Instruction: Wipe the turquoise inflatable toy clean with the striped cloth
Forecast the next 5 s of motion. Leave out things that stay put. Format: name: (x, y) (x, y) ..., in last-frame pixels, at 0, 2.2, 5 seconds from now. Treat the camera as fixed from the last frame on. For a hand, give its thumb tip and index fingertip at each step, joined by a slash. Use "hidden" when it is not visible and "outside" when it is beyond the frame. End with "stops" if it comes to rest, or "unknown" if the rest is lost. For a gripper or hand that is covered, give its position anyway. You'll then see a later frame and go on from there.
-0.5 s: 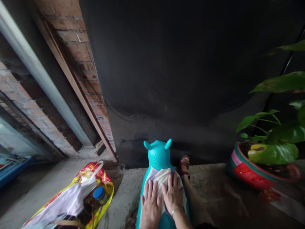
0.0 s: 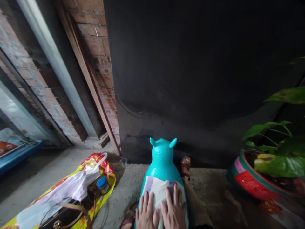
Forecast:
white and purple striped cloth: (161, 196) (155, 218) (168, 211)
right hand: (165, 202)/(167, 189) (158, 227)/(156, 219) unknown

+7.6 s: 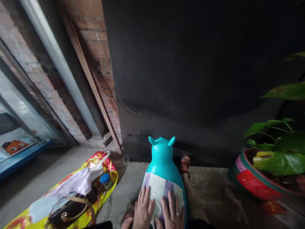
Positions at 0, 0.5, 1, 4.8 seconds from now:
white and purple striped cloth: (160, 195) (159, 183) (158, 185) (157, 203)
right hand: (158, 213)/(161, 197) (158, 194)/(161, 180) (156, 202)/(156, 186) (160, 220)/(160, 202)

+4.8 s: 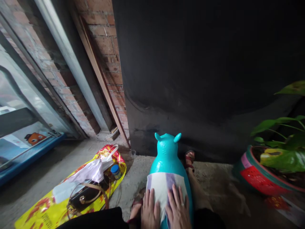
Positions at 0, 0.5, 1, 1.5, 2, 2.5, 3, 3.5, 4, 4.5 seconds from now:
white and purple striped cloth: (163, 191) (164, 183) (166, 196) (170, 172) (173, 183) (175, 186) (173, 181) (170, 193) (169, 186) (168, 188)
right hand: (166, 206)/(166, 191) (169, 186)/(168, 174) (171, 205)/(180, 194) (177, 167)/(177, 158) (177, 195)/(182, 187) (180, 179)/(183, 172) (176, 182)/(182, 172) (172, 206)/(178, 195) (176, 207)/(183, 195) (182, 219)/(182, 211)

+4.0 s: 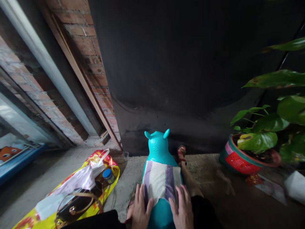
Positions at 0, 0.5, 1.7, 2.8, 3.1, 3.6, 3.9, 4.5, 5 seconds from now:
white and purple striped cloth: (162, 181) (161, 183) (160, 196) (161, 186) (161, 186) (159, 176) (161, 187) (160, 193) (158, 193)
left hand: (148, 199)/(142, 186) (148, 211)/(146, 203) (133, 173)/(137, 172) (155, 190)/(153, 178) (155, 189)/(152, 178) (153, 175)/(150, 167) (153, 190)/(151, 179) (152, 200)/(150, 187) (151, 199)/(149, 186)
right hand: (169, 199)/(175, 187) (175, 209)/(175, 202) (180, 165)/(177, 164) (164, 191)/(168, 181) (167, 188)/(170, 178) (164, 175)/(168, 166) (163, 195)/(168, 184) (162, 199)/(168, 184) (160, 201)/(167, 184)

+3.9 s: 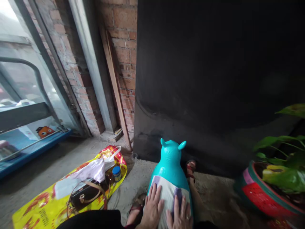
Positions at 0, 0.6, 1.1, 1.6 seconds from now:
white and purple striped cloth: (168, 198) (167, 205) (165, 204) (164, 192)
left hand: (161, 200)/(159, 187) (159, 210)/(157, 195) (157, 208)/(156, 194) (157, 191)/(156, 181)
right hand: (169, 209)/(176, 198) (168, 212)/(176, 198) (166, 214)/(175, 198) (167, 194)/(166, 182)

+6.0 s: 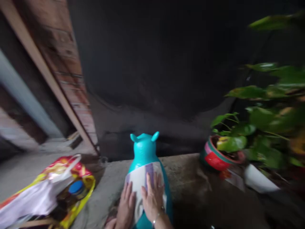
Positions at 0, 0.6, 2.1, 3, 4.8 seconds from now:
white and purple striped cloth: (142, 185) (143, 196) (144, 192) (141, 191) (139, 203)
left hand: (133, 190)/(132, 182) (135, 204)/(133, 190) (135, 198)/(133, 187) (133, 194)/(130, 185) (131, 212)/(128, 205)
right hand: (142, 184)/(147, 172) (147, 206)/(151, 189) (142, 201)/(142, 188) (138, 200)/(136, 188) (137, 219)/(134, 208)

